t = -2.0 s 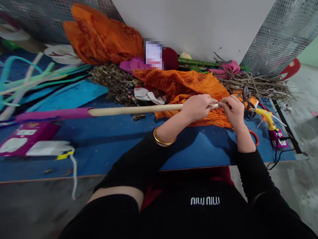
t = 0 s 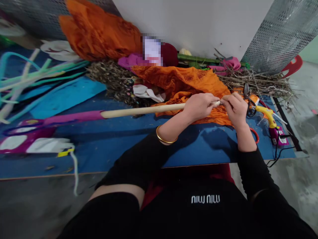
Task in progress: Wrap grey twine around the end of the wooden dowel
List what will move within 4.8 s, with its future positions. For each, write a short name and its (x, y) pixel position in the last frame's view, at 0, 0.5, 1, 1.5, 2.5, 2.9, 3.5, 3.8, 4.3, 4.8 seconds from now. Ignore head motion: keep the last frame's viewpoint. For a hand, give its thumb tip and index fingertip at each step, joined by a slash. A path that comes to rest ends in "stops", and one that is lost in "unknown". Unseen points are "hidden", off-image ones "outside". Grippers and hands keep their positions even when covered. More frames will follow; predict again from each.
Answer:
wooden dowel with magenta wrap: (140, 111) (147, 101) (145, 101) (148, 109) (152, 111) (152, 113) (143, 110) (149, 105) (153, 107) (144, 114)
grey twine: (220, 103) (227, 111) (227, 106) (223, 92) (223, 94) (222, 97) (221, 110) (223, 113) (223, 107) (218, 95)
left hand: (215, 104)/(219, 101) (217, 111)/(221, 105) (216, 107)/(224, 102) (212, 96)/(216, 93) (212, 100)/(218, 95) (212, 101)/(214, 100) (209, 112)/(213, 109) (211, 114)/(213, 112) (211, 108)/(218, 102) (206, 99)/(213, 93)
right hand: (222, 99)/(220, 102) (222, 98)/(223, 104) (219, 100)/(223, 103) (216, 97)/(218, 105) (220, 101)/(218, 103) (218, 101)/(216, 101) (217, 102)/(219, 107) (217, 105)/(221, 108) (213, 105)/(216, 106) (213, 103)/(214, 109)

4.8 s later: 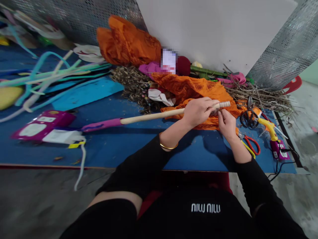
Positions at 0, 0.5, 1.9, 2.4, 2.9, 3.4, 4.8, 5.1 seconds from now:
wooden dowel with magenta wrap: (155, 116) (156, 118) (152, 110) (164, 112) (157, 116) (157, 115) (164, 116) (164, 116)
grey twine: (224, 105) (223, 107) (225, 121) (228, 118) (225, 106) (224, 106) (225, 108) (225, 109)
left hand: (213, 108)/(219, 103) (214, 109)/(218, 108) (215, 120)/(218, 119) (216, 117)/(224, 112) (214, 108)/(220, 103) (212, 109)/(217, 100) (213, 111)/(214, 111) (214, 111)/(213, 111)

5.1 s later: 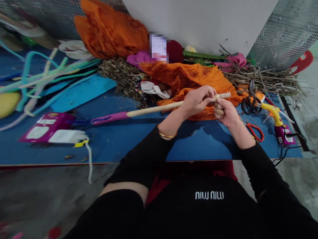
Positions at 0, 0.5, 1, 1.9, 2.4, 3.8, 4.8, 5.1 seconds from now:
wooden dowel with magenta wrap: (159, 108) (159, 108) (159, 109) (156, 112) (153, 108) (156, 106) (150, 105) (143, 96)
grey twine: (224, 96) (223, 96) (221, 98) (223, 100) (223, 90) (230, 84) (228, 94) (230, 103)
left hand: (212, 99)/(211, 99) (213, 98)/(213, 100) (211, 90)/(207, 93) (210, 103)/(218, 104) (210, 95)/(218, 89) (220, 89)/(224, 86) (220, 98)/(220, 98) (219, 105)/(220, 103)
right hand: (214, 97)/(217, 102) (215, 97)/(217, 102) (216, 98)/(210, 99) (207, 103)/(208, 112) (209, 107)/(215, 117) (240, 92)/(233, 102) (235, 95)/(228, 97) (232, 93)/(225, 91)

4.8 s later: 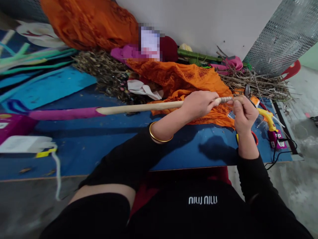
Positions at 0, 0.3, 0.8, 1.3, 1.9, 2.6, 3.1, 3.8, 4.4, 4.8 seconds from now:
wooden dowel with magenta wrap: (139, 108) (130, 98) (135, 89) (141, 101) (148, 107) (137, 110) (133, 96) (141, 102) (145, 104) (138, 107)
grey twine: (226, 100) (227, 109) (228, 110) (225, 85) (227, 94) (223, 93) (225, 113) (226, 92) (225, 97) (223, 97)
left hand: (217, 103)/(217, 102) (216, 109)/(216, 108) (214, 110)/(218, 106) (210, 91)/(215, 86) (217, 96)/(220, 93) (214, 95)/(215, 95) (215, 113)/(215, 113) (213, 96)/(217, 92) (215, 100)/(215, 99) (213, 100)/(214, 94)
right hand: (234, 101)/(226, 103) (231, 100)/(223, 96) (224, 98)/(220, 101) (225, 96)/(223, 104) (222, 107)/(220, 117) (230, 102)/(224, 108) (226, 100)/(222, 103) (217, 104)/(221, 113) (219, 102)/(219, 110) (218, 105)/(215, 106)

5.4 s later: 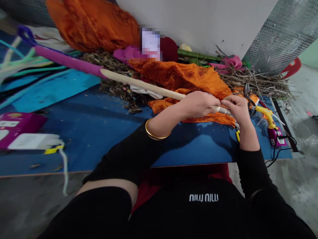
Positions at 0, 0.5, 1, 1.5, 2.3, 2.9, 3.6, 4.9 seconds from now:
wooden dowel with magenta wrap: (139, 84) (146, 93) (138, 101) (115, 75) (148, 90) (148, 101) (147, 106) (122, 80)
grey twine: (225, 111) (228, 102) (224, 93) (220, 107) (227, 110) (225, 93) (223, 93) (218, 107)
left hand: (214, 108)/(216, 109) (213, 103)/(218, 99) (212, 96)/(214, 95) (212, 106)/(212, 106) (214, 109)/(217, 104) (214, 97)/(216, 95) (213, 97)/(214, 99) (209, 106)/(211, 107)
right hand: (221, 102)/(222, 105) (215, 102)/(218, 107) (217, 101)/(216, 109) (218, 100)/(222, 105) (218, 98)/(222, 106) (216, 98)/(215, 107) (218, 98)/(217, 105) (217, 100)/(216, 104)

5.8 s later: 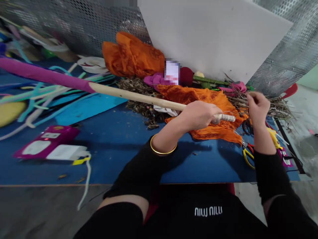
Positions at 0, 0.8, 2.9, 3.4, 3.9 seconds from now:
wooden dowel with magenta wrap: (130, 96) (150, 100) (162, 104) (163, 103) (166, 103)
grey twine: (227, 118) (231, 126) (235, 134) (235, 135) (233, 136)
green wrapped stick: (211, 81) (239, 66) hidden outside (271, 7)
left hand: (215, 117)/(218, 117) (216, 124)/(221, 125) (226, 132)/(225, 135) (224, 132)/(224, 135) (220, 134)/(223, 135)
right hand: (245, 96)/(241, 95) (229, 73)/(231, 69) unknown

